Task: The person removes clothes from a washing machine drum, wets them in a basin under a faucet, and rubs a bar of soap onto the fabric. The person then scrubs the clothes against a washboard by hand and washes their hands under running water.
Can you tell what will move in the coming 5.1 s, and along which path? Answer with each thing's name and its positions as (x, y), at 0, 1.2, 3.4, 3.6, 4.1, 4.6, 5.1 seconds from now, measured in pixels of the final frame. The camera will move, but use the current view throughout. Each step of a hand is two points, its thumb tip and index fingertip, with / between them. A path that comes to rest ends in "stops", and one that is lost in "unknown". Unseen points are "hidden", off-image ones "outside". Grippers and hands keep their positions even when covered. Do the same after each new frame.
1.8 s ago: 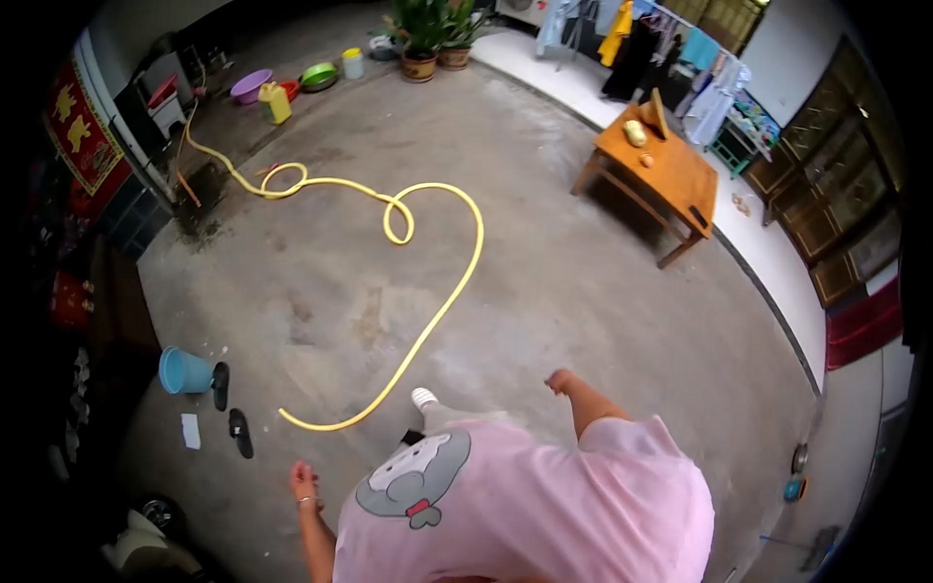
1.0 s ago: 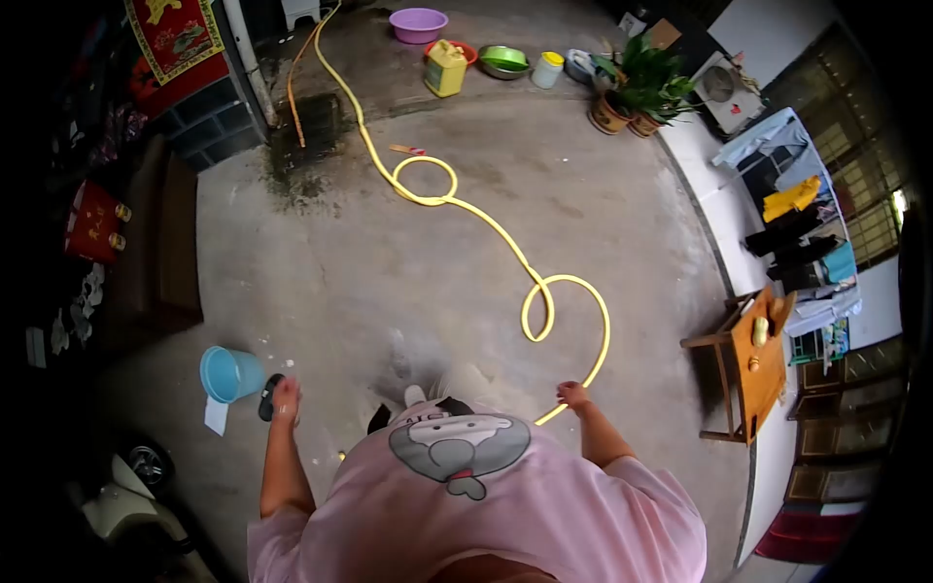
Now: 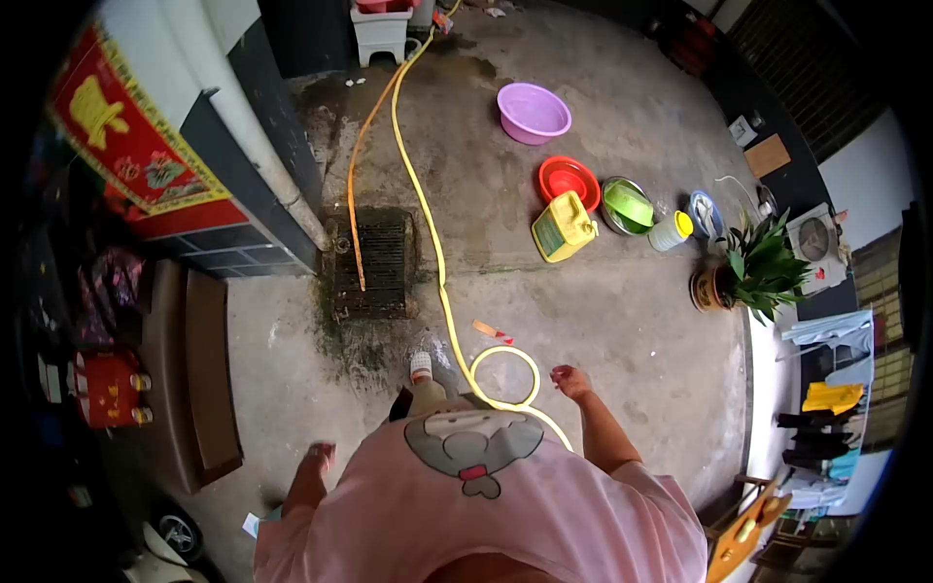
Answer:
left hand: (329, 437)/(328, 439) (386, 118)/(384, 123) outside outside outside stops
right hand: (553, 375)/(554, 374) (547, 98)/(548, 99) outside outside outside outside outside

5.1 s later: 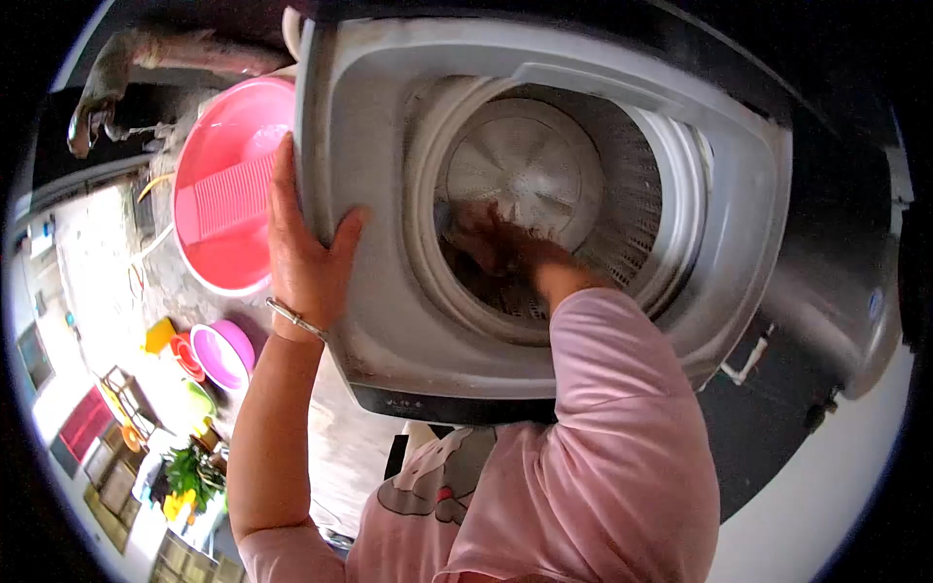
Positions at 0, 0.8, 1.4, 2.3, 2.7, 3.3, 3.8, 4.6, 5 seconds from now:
pink basin with built-in washboard: (233, 189) (233, 189) (233, 189) (233, 189) (233, 189) (233, 189) (233, 189) (262, 189) (252, 189)
pink garment with grey patch: (478, 233) (655, 175) (269, 161) stops
pale pink garment: (532, 260) (532, 260) (532, 260) (511, 251) (522, 212) (276, 124) (279, 151) stops
chrome faucet lever: (138, 133) (138, 133) (138, 133) (138, 133) (138, 133) (138, 133) (95, 120) (83, 113) (83, 113)
left hand: (352, 210)/(289, 135) (339, 232)/(268, 162) (344, 226)/(287, 166) (339, 220)/(275, 150) (333, 238)/(265, 166) (212, 366)/(209, 342) (199, 372)/(200, 362) (193, 211)/(196, 216) (188, 235)/(195, 234)
right hand: (503, 275)/(479, 234) (659, 311)/(618, 213) (240, 242)/(251, 201) (516, 289)/(509, 272) (518, 337)/(475, 286) (149, 216)/(163, 184) (91, 138)/(104, 126) (106, 124)/(114, 128) (146, 117)/(157, 118)

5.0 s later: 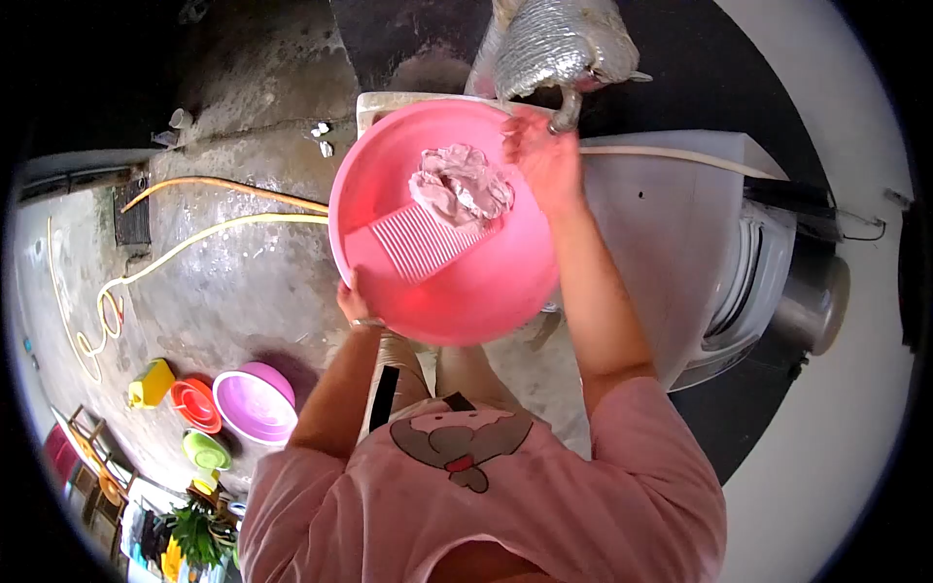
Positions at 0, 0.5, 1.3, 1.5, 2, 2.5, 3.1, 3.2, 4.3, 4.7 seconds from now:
pink garment with grey patch: (436, 189) (436, 189) (427, 185) (425, 184) (418, 180) (407, 175) (418, 178) (400, 184) (455, 217) (457, 211)
pale pink garment: (475, 184) (472, 187) (485, 205) (480, 209) (530, 212) (482, 211) (486, 187) (463, 174) stops
left hand: (352, 269)/(358, 268) (368, 242)/(354, 230) (499, 215)/(492, 194) (513, 216)/(504, 205) (400, 173)/(388, 170) (486, 189)/(490, 187) (412, 162)/(391, 160) (377, 164)/(353, 150) (396, 185)/(412, 189) (474, 231)/(468, 216)
right hand: (547, 117)/(511, 116) (468, 194)/(477, 180) (527, 194)/(493, 195) (495, 196)/(463, 192) (543, 198)/(536, 205) (525, 188)/(505, 184) (549, 176)/(534, 177) (537, 176)/(537, 179) (500, 211)/(467, 181) (493, 189)/(455, 193)

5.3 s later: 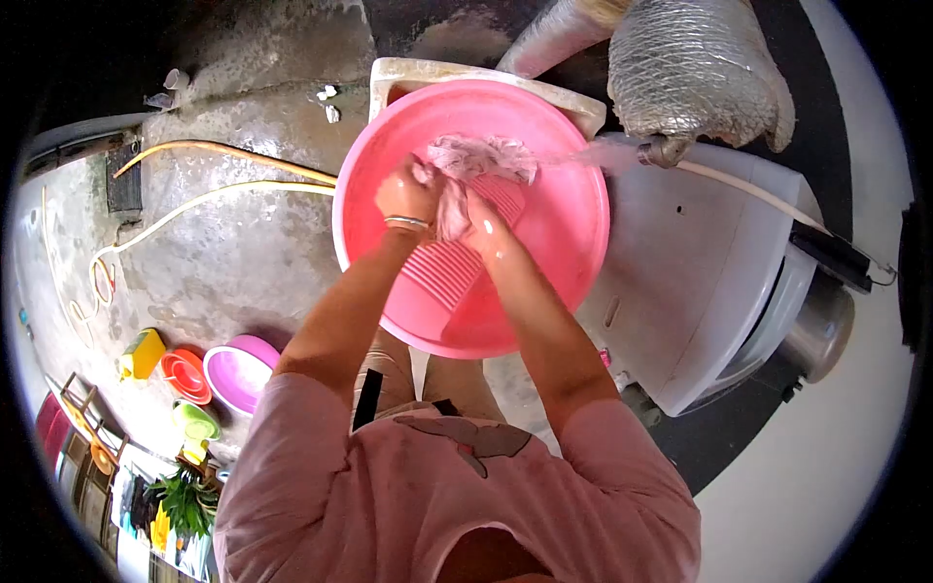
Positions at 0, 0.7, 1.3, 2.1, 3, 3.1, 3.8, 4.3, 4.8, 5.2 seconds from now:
pink garment with grey patch: (449, 201) (408, 186) (415, 200) stops
pale pink garment: (484, 157) (488, 161) (513, 211) (491, 190) (452, 144) (452, 144) (452, 144) (473, 142) (507, 205) (525, 214)
left hand: (436, 174)/(421, 174) (398, 222)/(393, 211) (494, 189)/(490, 174) (479, 164)/(462, 161) (346, 190)/(335, 191) (347, 190)/(335, 191) (347, 196)/(332, 191) (439, 159)/(437, 138) (535, 256)/(533, 237) (536, 222)/(524, 205)
right hand: (462, 176)/(448, 181) (495, 171)/(497, 165) (574, 213)/(545, 206) (520, 171)/(498, 173) (586, 148)/(597, 144) (587, 145)/(601, 139) (734, 178)/(772, 157) (563, 189)/(561, 177) (533, 172)/(498, 170) (536, 197)/(515, 189)

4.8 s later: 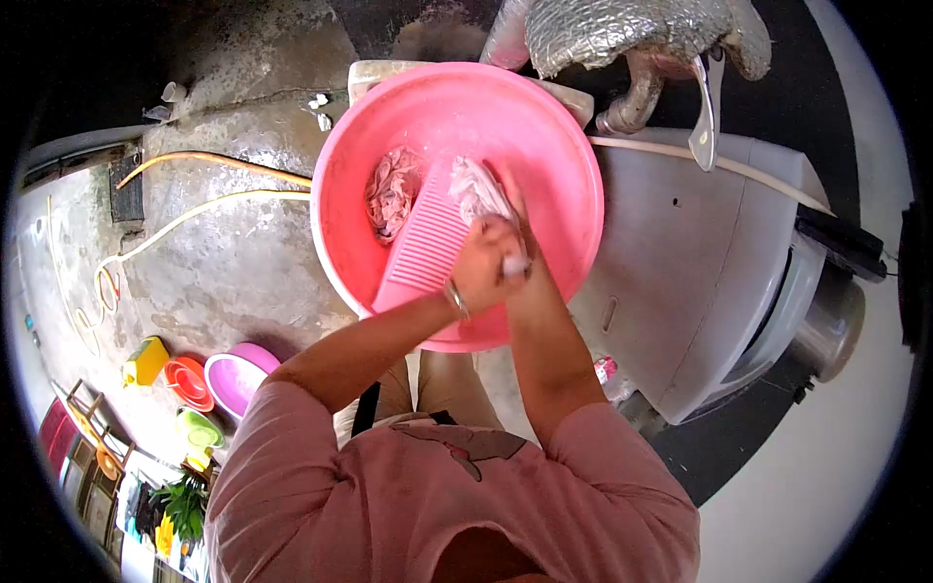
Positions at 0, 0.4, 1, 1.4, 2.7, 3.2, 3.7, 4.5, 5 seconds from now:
pink garment with grey patch: (391, 192) (391, 192) (395, 169) (402, 191) (482, 201) (472, 202) (454, 151) (522, 231) (469, 214)
pale pink garment: (483, 201) (504, 211) (466, 139) (503, 201) (498, 151) (498, 151) (498, 151) (498, 151) (512, 170)
left hand: (513, 253)/(509, 234) (515, 218)/(502, 201) (440, 152)/(420, 136) (524, 239)/(517, 223) (505, 241)/(510, 220) (462, 189)/(456, 187) (413, 185)/(410, 166) (534, 243)/(528, 212) (479, 209)/(471, 202)
right hand: (511, 166)/(474, 166) (516, 193)/(492, 184) (520, 184)/(513, 180) (519, 173)/(490, 170) (486, 167)/(456, 161) (491, 199)/(476, 192) (521, 199)/(508, 193) (532, 198)/(507, 200) (579, 195)/(560, 186)

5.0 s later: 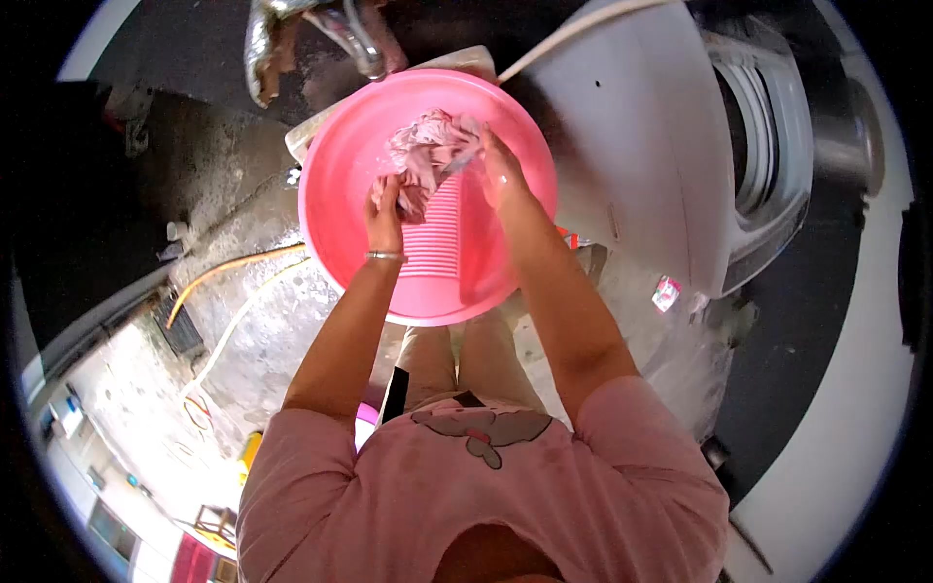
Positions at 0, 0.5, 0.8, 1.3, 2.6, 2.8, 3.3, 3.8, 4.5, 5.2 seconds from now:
pink garment with grey patch: (408, 194) (432, 192) (436, 210) (436, 210) hidden hidden hidden hidden hidden hidden
white bar of soap: hidden hidden hidden hidden hidden hidden hidden (704, 300) (746, 328) (767, 349)
left hand: (402, 185)/(401, 184) (439, 210)/(427, 179) (519, 262)/(503, 226) (616, 311)/(615, 286) (735, 342)/(735, 334) (725, 331)/(723, 325) (703, 317)/(704, 312) (704, 306)/(705, 298) (748, 331)/(743, 325) (773, 350)/(765, 342)
right hand: (483, 128)/(471, 131) (483, 251)/(514, 202) (606, 314)/(608, 296) (690, 392)/(688, 389) (726, 357)/(725, 356) (724, 339)/(723, 337) (723, 344)/(721, 341) (730, 342)/(728, 339) (752, 332)/(751, 326) (773, 337)/(765, 333)

